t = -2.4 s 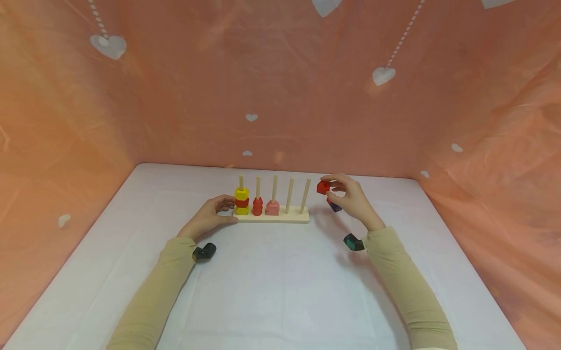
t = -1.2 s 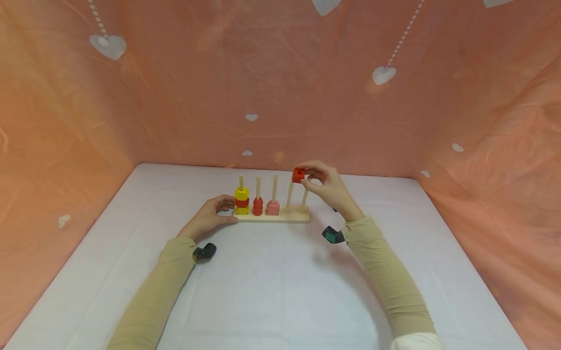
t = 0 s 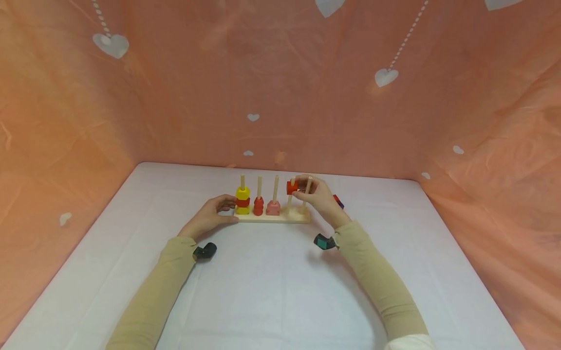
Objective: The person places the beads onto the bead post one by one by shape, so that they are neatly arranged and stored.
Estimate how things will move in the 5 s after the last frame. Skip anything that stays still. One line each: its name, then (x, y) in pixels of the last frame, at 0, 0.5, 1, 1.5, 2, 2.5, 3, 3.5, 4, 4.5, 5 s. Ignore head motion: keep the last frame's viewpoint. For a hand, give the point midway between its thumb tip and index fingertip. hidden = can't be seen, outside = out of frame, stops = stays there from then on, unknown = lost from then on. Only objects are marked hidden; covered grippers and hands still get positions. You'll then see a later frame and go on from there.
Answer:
red cube bead: (292, 188) (289, 205) (288, 210) stops
dark purple cube bead: (341, 205) (341, 205) (341, 205) (341, 205) (341, 205) (341, 205) (338, 206) (336, 208) (335, 208) (336, 208) (335, 187)
right hand: (289, 188) (288, 206) (287, 210) (292, 209) (320, 202) (341, 202) (337, 206) (334, 206) (332, 208) (334, 208) (331, 188)

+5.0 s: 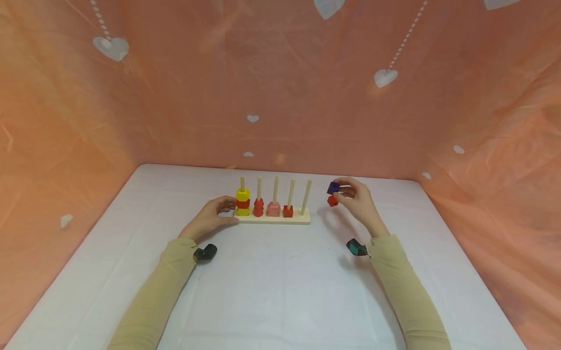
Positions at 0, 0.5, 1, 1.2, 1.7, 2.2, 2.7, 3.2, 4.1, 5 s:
dark purple cube bead: (334, 188) (316, 172) (296, 175) (294, 176) (293, 184) (290, 199) (289, 206) stops
right hand: (331, 189) (314, 173) (294, 174) (291, 175) (290, 183) (288, 198) (288, 205) (302, 200) (331, 198) (330, 201)

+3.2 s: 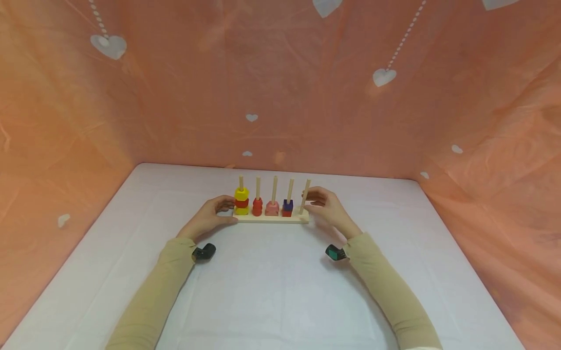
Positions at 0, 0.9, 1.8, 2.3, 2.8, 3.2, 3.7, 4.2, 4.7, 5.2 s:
red cube bead: (332, 200) (332, 200) (331, 200) (335, 192) (329, 177) (315, 173) (293, 175) (291, 179) (289, 188) (287, 200)
right hand: (301, 200) (330, 197) (329, 201) (330, 192) (325, 177) (310, 172) (289, 175) (287, 179) (286, 188) (286, 199)

